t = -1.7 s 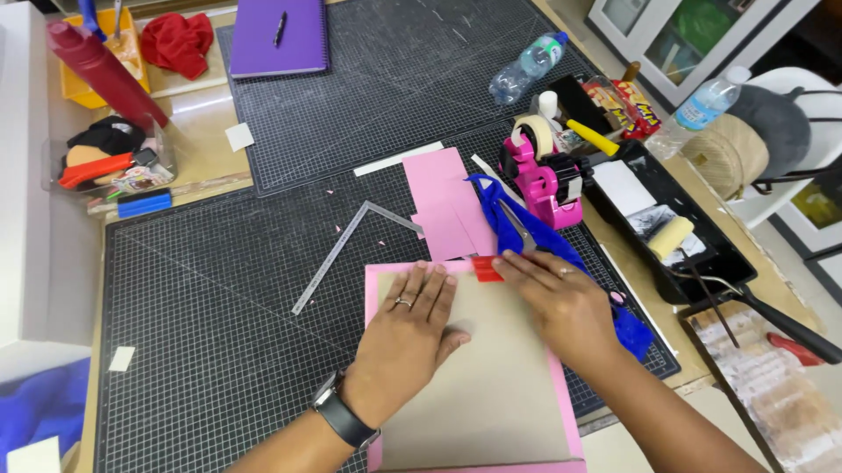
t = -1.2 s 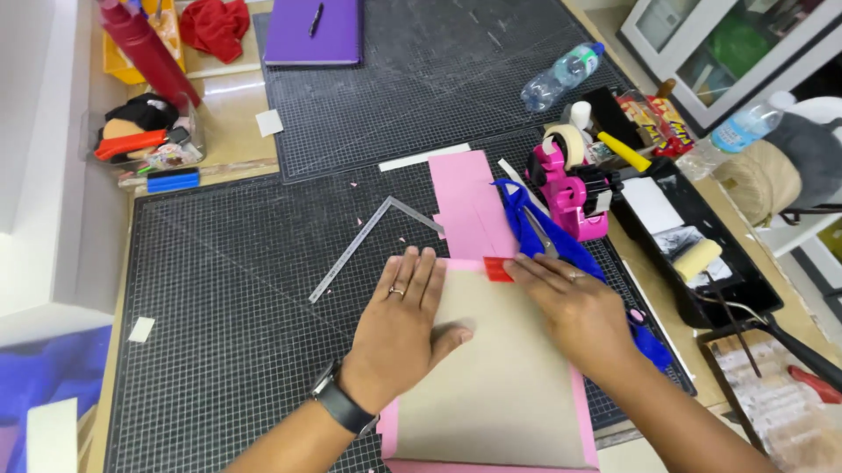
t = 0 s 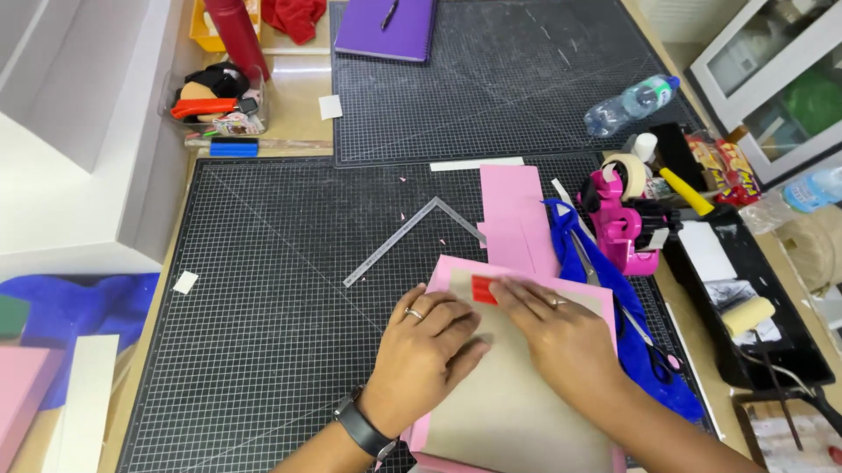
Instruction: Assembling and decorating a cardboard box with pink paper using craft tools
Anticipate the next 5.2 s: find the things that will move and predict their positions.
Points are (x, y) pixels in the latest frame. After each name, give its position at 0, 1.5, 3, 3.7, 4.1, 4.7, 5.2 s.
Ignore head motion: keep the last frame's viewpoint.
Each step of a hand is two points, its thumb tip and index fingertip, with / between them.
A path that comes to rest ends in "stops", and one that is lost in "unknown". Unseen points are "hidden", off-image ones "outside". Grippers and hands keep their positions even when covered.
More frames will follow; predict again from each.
red plastic scraper: (485, 289) (448, 260) (635, 343) (525, 266) (520, 235) (512, 231) (520, 239)
left hand: (488, 343)/(479, 323) (486, 359)/(476, 318) (412, 379)/(453, 327) (547, 422)/(523, 341) (550, 424)/(526, 343) (562, 434)/(533, 357) (556, 428)/(528, 351)
right hand: (531, 325)/(496, 286) (495, 287)/(460, 254) (686, 352)/(651, 339) (579, 252)/(534, 259) (550, 243)/(534, 228) (536, 221)/(517, 220) (536, 246)/(522, 235)

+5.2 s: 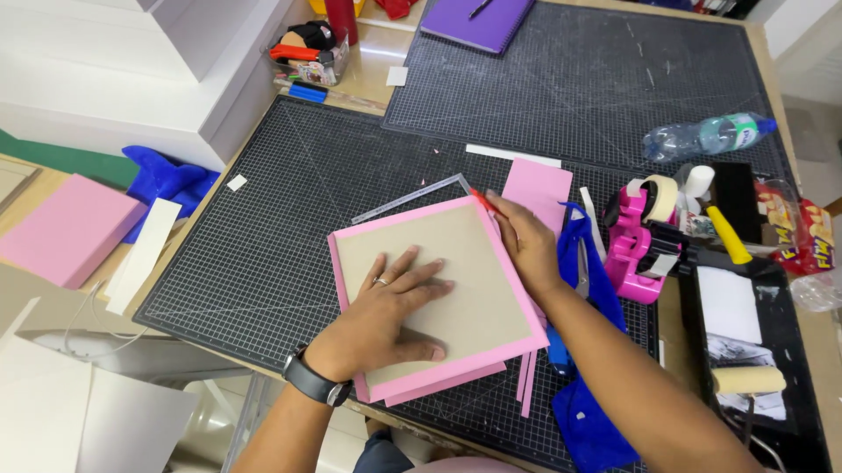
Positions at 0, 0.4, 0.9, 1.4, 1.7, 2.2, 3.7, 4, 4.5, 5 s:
red plastic scraper: (484, 202) (484, 195) (485, 242) (442, 212) (445, 210) (464, 211) (589, 317) (537, 264) (495, 185) (476, 193)
left hand: (443, 358)/(449, 292) (441, 359)/(449, 291) (442, 361)/(448, 291) (444, 361)/(450, 289) (446, 366)/(450, 293) (446, 363)/(449, 291) (473, 367)/(470, 300) (476, 383)/(476, 306) (465, 385)/(475, 304) (464, 385)/(476, 306)
right hand: (498, 214)/(486, 198) (498, 206)/(486, 190) (523, 234)/(495, 235) (478, 211)/(449, 207) (482, 209)/(453, 205) (503, 201)/(475, 205) (601, 325)/(601, 290) (531, 276)/(526, 238) (493, 194)/(490, 158) (500, 206)/(484, 187)

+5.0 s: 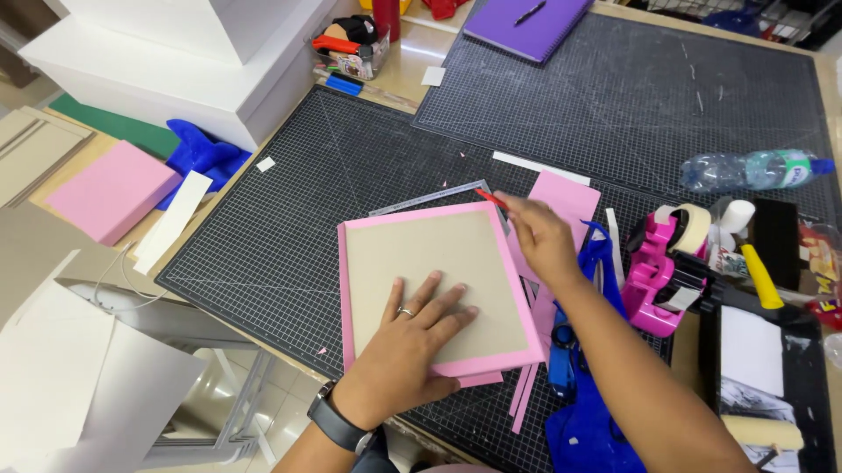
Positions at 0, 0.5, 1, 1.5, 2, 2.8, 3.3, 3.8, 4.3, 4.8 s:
cardboard box with pink paper edges: (438, 290) (439, 295) (436, 295) (392, 277) (445, 277) (461, 282) (454, 284) (446, 285) (448, 297) (440, 298)
red plastic scraper: (492, 200) (497, 179) (458, 223) (525, 256) (441, 404) (521, 195) (543, 235) (554, 427) (551, 437) (551, 437)
left hand: (453, 390)/(475, 312) (453, 391)/(476, 315) (450, 392)/(475, 325) (329, 319)/(313, 241) (432, 219)/(436, 183) (503, 241)/(495, 194) (507, 247)/(502, 194) (504, 250)/(499, 200) (546, 336)/(545, 255) (560, 340)/(551, 264)
right hand: (514, 216)/(500, 195) (534, 186)/(505, 172) (497, 227)/(454, 219) (506, 239)/(502, 224) (453, 395)/(435, 394) (534, 210)/(521, 190) (540, 248)/(544, 232) (563, 434)/(564, 405) outside (827, 438)/(809, 437)

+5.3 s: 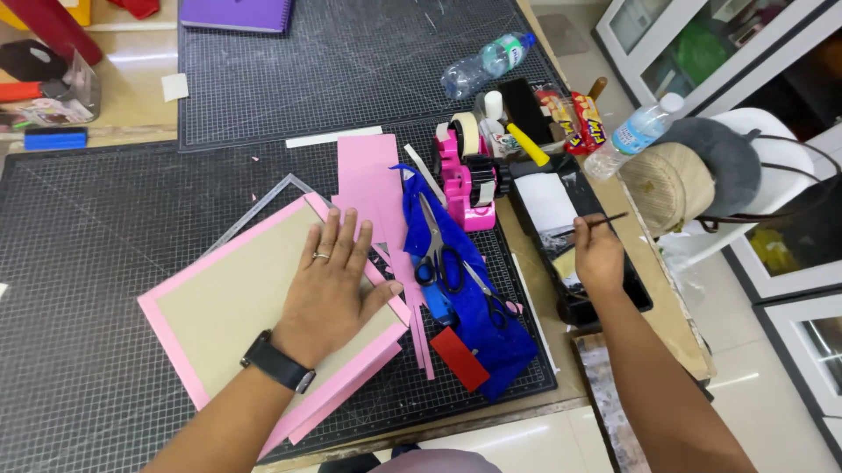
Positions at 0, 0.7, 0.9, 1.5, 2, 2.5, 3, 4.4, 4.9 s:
cardboard box with pink paper edges: (274, 322) (305, 322) (313, 324) (311, 331) (310, 329) (314, 331) (308, 330) (297, 326) (298, 327)
long thin glue brush: (589, 225) (378, 208) (325, 207) (439, 317) (362, 254) (412, 246) (428, 270) (493, 325) (492, 326)
left hand: (403, 289)/(369, 226) (295, 229)/(321, 161) (308, 236)/(337, 178) (304, 237)/(334, 180) (305, 235)/(336, 177) (306, 237)/(337, 180) (302, 237)/(335, 179) (296, 234)/(334, 176) (296, 232)/(334, 174)
right hand: (578, 218)/(580, 225) (390, 201)/(380, 203) (340, 204)/(333, 205) (450, 305)/(437, 310) (371, 240)/(360, 243) (419, 242)/(411, 258) (442, 264)/(423, 271) (499, 323)/(478, 323) (496, 324)/(480, 327)

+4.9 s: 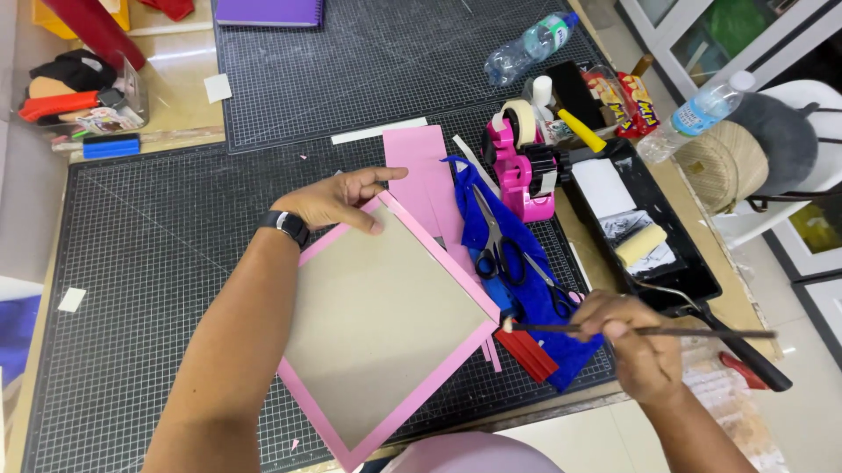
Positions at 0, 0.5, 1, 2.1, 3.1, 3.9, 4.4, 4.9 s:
long thin glue brush: (641, 331) (621, 312) (630, 310) (510, 199) (498, 179) (486, 201) (483, 184) (505, 174)
left hand: (377, 234)/(409, 174) (377, 233)/(409, 175) (378, 233)/(410, 175) (381, 217)/(403, 171) (364, 145)/(399, 161) stops
right hand: (612, 325)/(592, 328) (588, 305)/(569, 312) (602, 301)/(584, 310) (481, 191)/(472, 219) (457, 172)/(455, 206) (450, 194)/(442, 207) (447, 174)/(441, 196) (480, 164)/(474, 200)

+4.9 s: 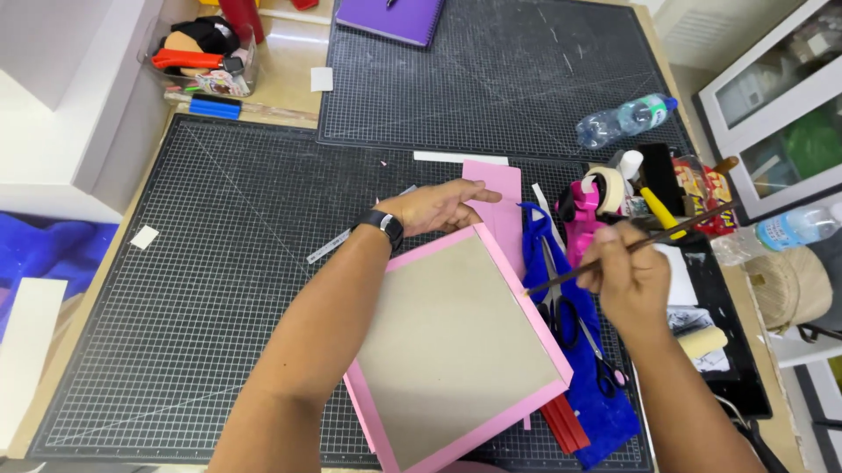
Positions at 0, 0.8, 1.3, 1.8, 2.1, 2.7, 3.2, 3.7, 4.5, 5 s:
cardboard box with pink paper edges: (454, 349) (456, 351) (456, 351) (456, 348) (455, 350) (451, 351) (446, 348) (431, 344) (398, 337) (398, 337)
long thin glue brush: (629, 248) (567, 260) (571, 246) (578, 244) (579, 244) (582, 244) (597, 246) (784, 345) (807, 429) (754, 430)
left hand: (477, 182)/(498, 199) (476, 178)/(498, 195) (478, 178)/(495, 195) (474, 179)/(494, 195) (475, 179)/(495, 194) (476, 177)/(496, 194) (474, 181)/(494, 188) (470, 185)/(491, 186) (650, 370)/(658, 346) (595, 426)/(588, 367)
right hand: (606, 231)/(586, 262) (532, 241)/(528, 244) (536, 227)/(527, 237) (549, 223)/(537, 230) (548, 221)/(537, 230) (555, 223)/(545, 239) (571, 227)/(557, 250) (790, 322)/(755, 331) (809, 432)/(784, 465) (597, 415)/(603, 381)

